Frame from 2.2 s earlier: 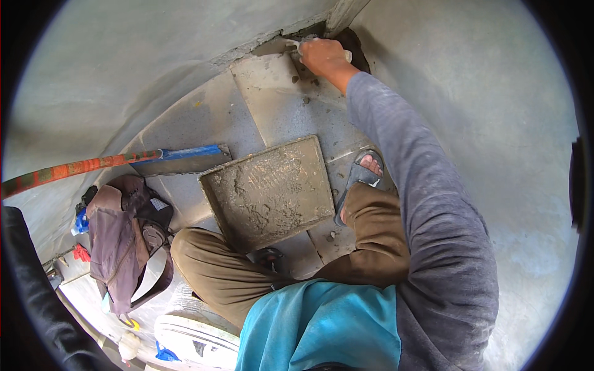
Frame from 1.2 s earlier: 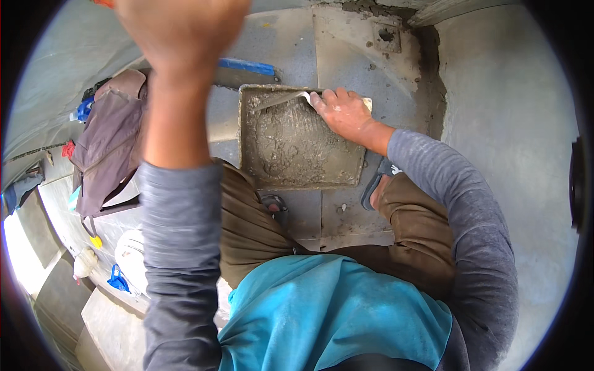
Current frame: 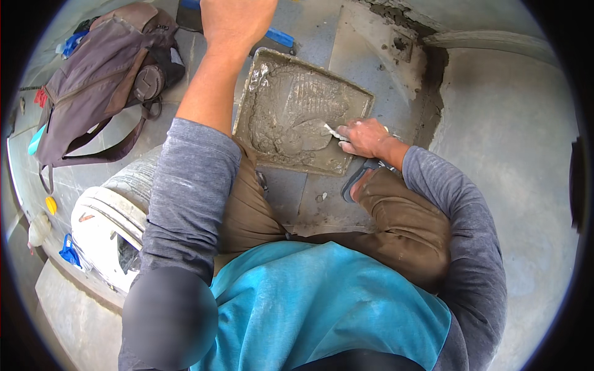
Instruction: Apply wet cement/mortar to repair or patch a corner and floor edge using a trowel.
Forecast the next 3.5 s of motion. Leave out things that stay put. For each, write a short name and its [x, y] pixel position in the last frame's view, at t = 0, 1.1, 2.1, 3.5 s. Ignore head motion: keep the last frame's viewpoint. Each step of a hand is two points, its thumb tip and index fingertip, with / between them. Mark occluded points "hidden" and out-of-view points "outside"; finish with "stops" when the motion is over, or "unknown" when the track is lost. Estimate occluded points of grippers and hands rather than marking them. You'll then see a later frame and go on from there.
metal trowel with pale handle: [321, 133] [411, 41] [438, 31] [428, 31]
right hand: [345, 142]/[345, 132] [427, 52]/[425, 57] [450, 48]/[453, 49] [438, 42]/[438, 45]

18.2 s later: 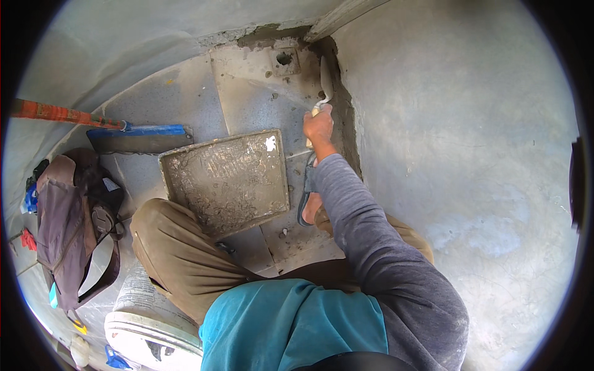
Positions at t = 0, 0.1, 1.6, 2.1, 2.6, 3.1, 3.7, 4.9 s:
metal trowel with pale handle: [326, 91] [326, 94] [332, 83] [333, 105] [280, 148] [243, 195] [246, 195] [267, 52]
right hand: [309, 112]/[323, 108] [306, 113]/[320, 111] [314, 84]/[314, 87] [310, 103]/[312, 106] [298, 168]/[299, 153] [271, 198]/[264, 190] [272, 199]/[266, 188] [282, 53]/[286, 60]

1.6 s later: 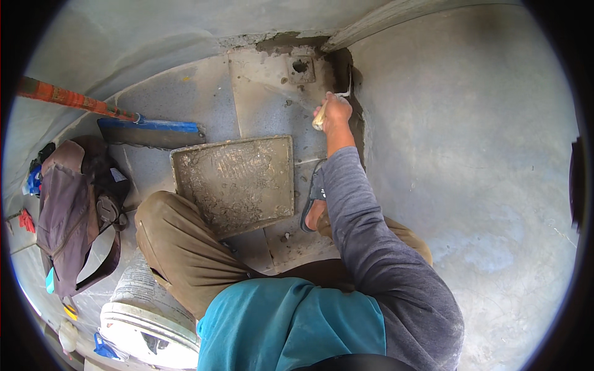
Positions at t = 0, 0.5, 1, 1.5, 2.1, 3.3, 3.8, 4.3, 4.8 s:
metal trowel with pale handle: [345, 93] [345, 115] [291, 153] [251, 195] [253, 195] [287, 58] [285, 56] [311, 36] [288, 39]
right hand: [328, 92]/[327, 95] [323, 111]/[324, 114] [306, 174]/[309, 159] [278, 200]/[272, 193] [279, 202]/[273, 190] [301, 60]/[304, 67] [296, 73]/[301, 63] [327, 51]/[333, 46] [302, 53]/[309, 47]

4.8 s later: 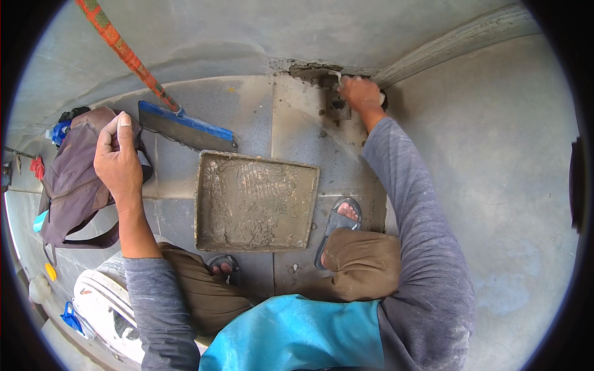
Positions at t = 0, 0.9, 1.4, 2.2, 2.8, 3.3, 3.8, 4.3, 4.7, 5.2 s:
metal trowel with pale handle: [330, 75] [331, 77] [346, 83] [335, 81] [326, 76] [346, 86] [358, 81] [334, 77] [353, 78] [352, 75]
left hand: [125, 116]/[125, 115] [136, 111]/[134, 110] [140, 108]/[138, 107] [137, 108]/[136, 107] [143, 108]/[141, 107] [143, 107]/[141, 107] [140, 108]/[139, 106] [133, 114]/[133, 114] [142, 110]/[140, 108] [140, 109]/[138, 108]
right hand: [342, 90]/[349, 85] [343, 94]/[351, 90] [356, 102]/[362, 99] [347, 100]/[353, 97] [337, 92]/[344, 91] [356, 103]/[363, 97] [368, 100]/[374, 96] [348, 101]/[355, 96] [362, 94]/[367, 90] [360, 92]/[367, 88]

